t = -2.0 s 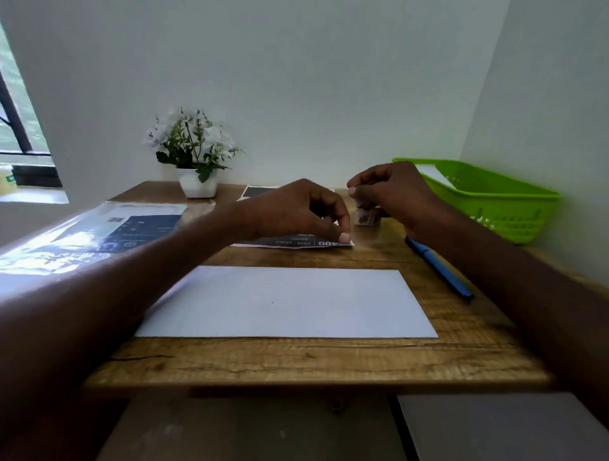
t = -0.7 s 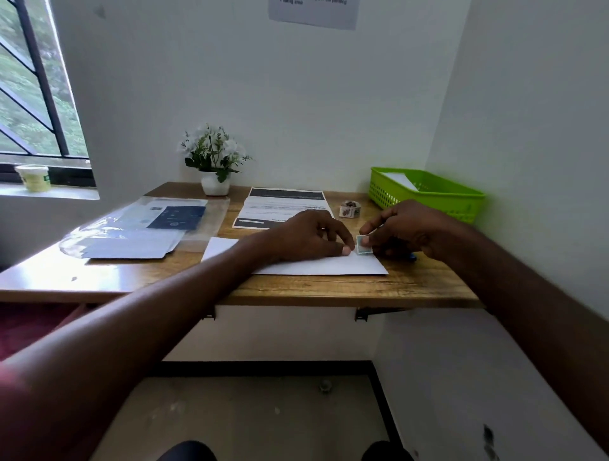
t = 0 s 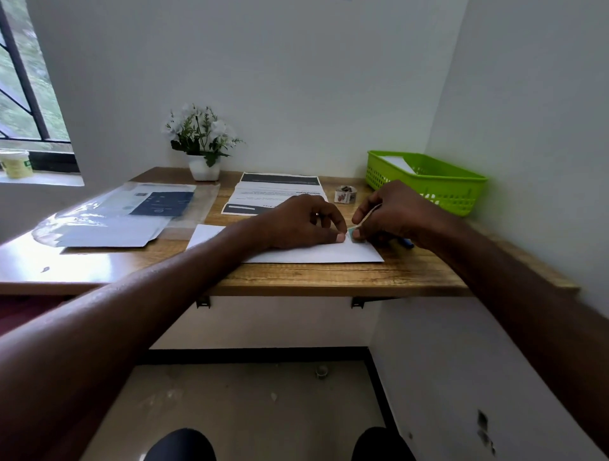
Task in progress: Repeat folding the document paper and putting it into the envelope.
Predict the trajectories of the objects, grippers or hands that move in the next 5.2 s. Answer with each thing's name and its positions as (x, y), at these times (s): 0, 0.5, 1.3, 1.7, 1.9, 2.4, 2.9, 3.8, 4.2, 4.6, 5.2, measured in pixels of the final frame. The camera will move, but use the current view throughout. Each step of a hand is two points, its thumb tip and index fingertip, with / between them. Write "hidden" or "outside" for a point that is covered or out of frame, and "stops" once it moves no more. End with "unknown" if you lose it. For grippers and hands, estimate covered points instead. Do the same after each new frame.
left hand: (344, 235)/(346, 228) (343, 236)/(345, 229) (344, 236)/(350, 227) (342, 234)/(352, 228) (342, 233)/(352, 228) (342, 235)/(348, 231) (343, 235)/(349, 220) (341, 234)/(348, 230) (342, 231)/(350, 226) (342, 230)/(347, 227) (231, 197)/(218, 201)
right hand: (355, 239)/(358, 226) (354, 238)/(356, 224) (358, 228)/(355, 228) (357, 233)/(359, 225) (361, 244)/(361, 229) (347, 234)/(361, 230) (352, 222)/(366, 227) (356, 223)/(365, 223) (362, 241)/(369, 238) (347, 240)/(364, 235) (329, 244)/(334, 211)

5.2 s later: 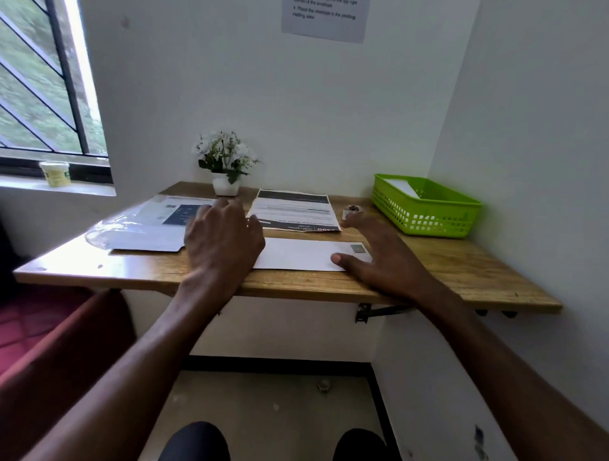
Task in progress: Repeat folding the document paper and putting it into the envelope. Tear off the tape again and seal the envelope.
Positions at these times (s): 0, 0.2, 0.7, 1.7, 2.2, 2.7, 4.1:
white envelope: (290, 254) (290, 254) (290, 254) (313, 243) (326, 196) (404, 105) (403, 186)
small postage stamp: (358, 248) (358, 248) (358, 248) (380, 226) (392, 215) (447, 157) hidden
left hand: (252, 212)/(240, 215) (251, 222)/(226, 225) (280, 236)/(244, 243) (277, 222)/(256, 213) (259, 176)/(259, 178) (347, 91)/(348, 76) (392, 181)/(385, 172)
right hand: (336, 257)/(341, 227) (328, 260)/(335, 246) (330, 258)/(342, 232) (324, 248)/(324, 225) (357, 187)/(353, 185) (438, 115)/(436, 112) (418, 206)/(426, 206)

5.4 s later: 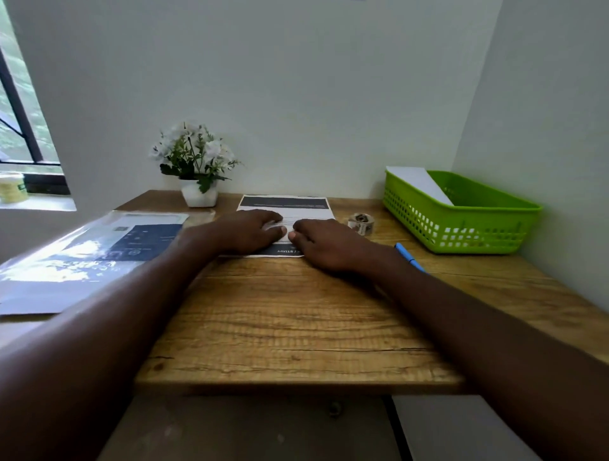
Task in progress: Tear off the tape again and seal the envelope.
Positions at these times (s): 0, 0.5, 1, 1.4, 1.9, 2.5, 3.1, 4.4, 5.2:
printed document sheet: (285, 222) (285, 222) (285, 222) (285, 222) (285, 222) (283, 220) (271, 210) (279, 219) (292, 216)
left hand: (285, 227)/(279, 216) (282, 227)/(278, 215) (286, 230)/(281, 217) (284, 227)/(280, 219) (281, 227)/(279, 225) (267, 212)/(251, 201) (226, 144)/(252, 184) (300, 192)/(293, 188) (262, 157)/(256, 162)
right hand: (289, 233)/(300, 244) (356, 228)/(354, 213) (351, 216)/(340, 197) (267, 254)/(275, 239) (277, 254)/(285, 237) (282, 246)/(296, 240) (295, 198)/(296, 196) (330, 176)/(318, 172) (351, 115)/(319, 141)

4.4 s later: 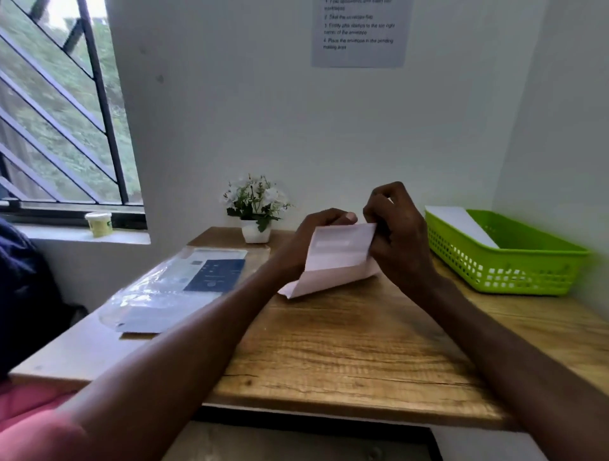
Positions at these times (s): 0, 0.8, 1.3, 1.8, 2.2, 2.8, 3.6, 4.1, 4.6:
printed document sheet: (335, 259) (341, 255) (335, 256) (333, 264) (333, 268) (347, 276) (324, 255) (326, 259) (331, 250)
left hand: (354, 235)/(349, 233) (315, 202)/(310, 206) (302, 214)/(298, 212) (283, 208)/(293, 209) (299, 214)/(299, 209) (314, 218)/(316, 214) (288, 205)/(286, 203) (284, 191)/(290, 205) (295, 215)/(294, 212)
right hand: (380, 222)/(370, 219) (396, 168)/(365, 188) (365, 222)/(367, 210) (380, 230)/(362, 218) (390, 186)/(380, 188) (343, 221)/(341, 223) (362, 205)/(361, 206) (376, 211)/(377, 204) (379, 194)/(371, 210)

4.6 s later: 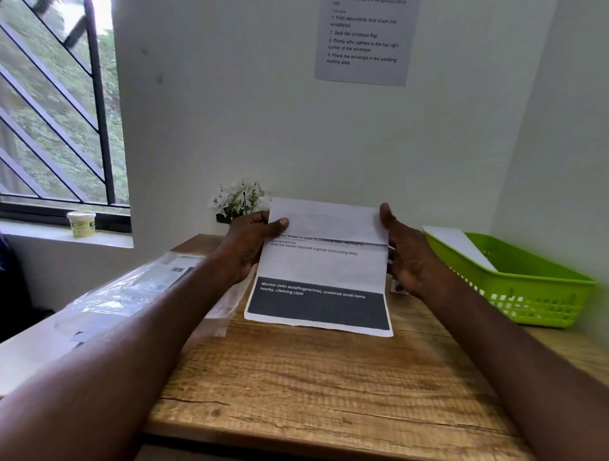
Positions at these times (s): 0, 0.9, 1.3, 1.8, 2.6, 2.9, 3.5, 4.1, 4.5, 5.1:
printed document sheet: (323, 266) (322, 266) (318, 264) (323, 276) (328, 274) (322, 260) (317, 258) (332, 247) (325, 241) (324, 237)
left hand: (287, 226)/(286, 223) (279, 230)/(284, 222) (274, 220)/(281, 216) (300, 227)/(300, 205) (295, 228)/(295, 230) (282, 219)/(281, 221) (281, 218)/(276, 218) (299, 233)/(298, 235) (293, 234)/(291, 231) (285, 236)/(285, 223)
right hand: (376, 208)/(367, 225) (376, 240)/(362, 229) (380, 226)/(359, 229) (343, 231)/(340, 231) (341, 237)/(343, 238) (370, 220)/(373, 221) (356, 227)/(358, 223) (376, 223)/(382, 223) (350, 244)/(354, 236) (366, 246)/(367, 231)

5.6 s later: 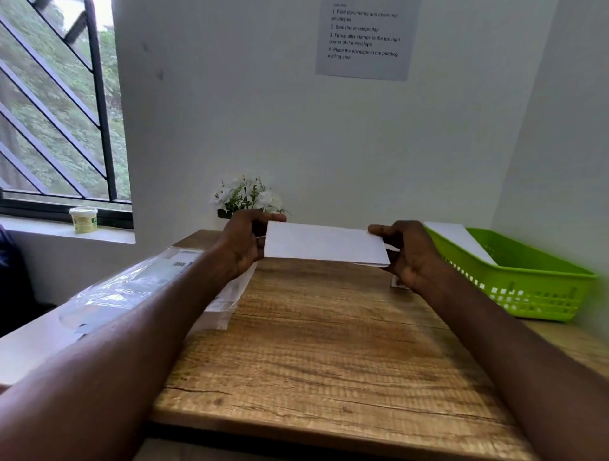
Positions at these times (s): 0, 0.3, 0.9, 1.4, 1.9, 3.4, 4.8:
printed document sheet: (325, 243) (322, 270) (323, 278) (322, 289) (320, 295) (311, 296) (311, 299)
left hand: (267, 223)/(284, 222) (294, 235)/(297, 241) (317, 257)/(314, 264) (316, 268)/(314, 270) (317, 276)/(311, 281) (318, 282)/(320, 269) (316, 311)/(301, 283)
right hand: (382, 235)/(369, 231) (362, 245)/(358, 232) (347, 242)/(347, 238) (339, 260)/(336, 252) (337, 263)/(347, 255) (317, 278)/(322, 264) (317, 279)/(325, 269)

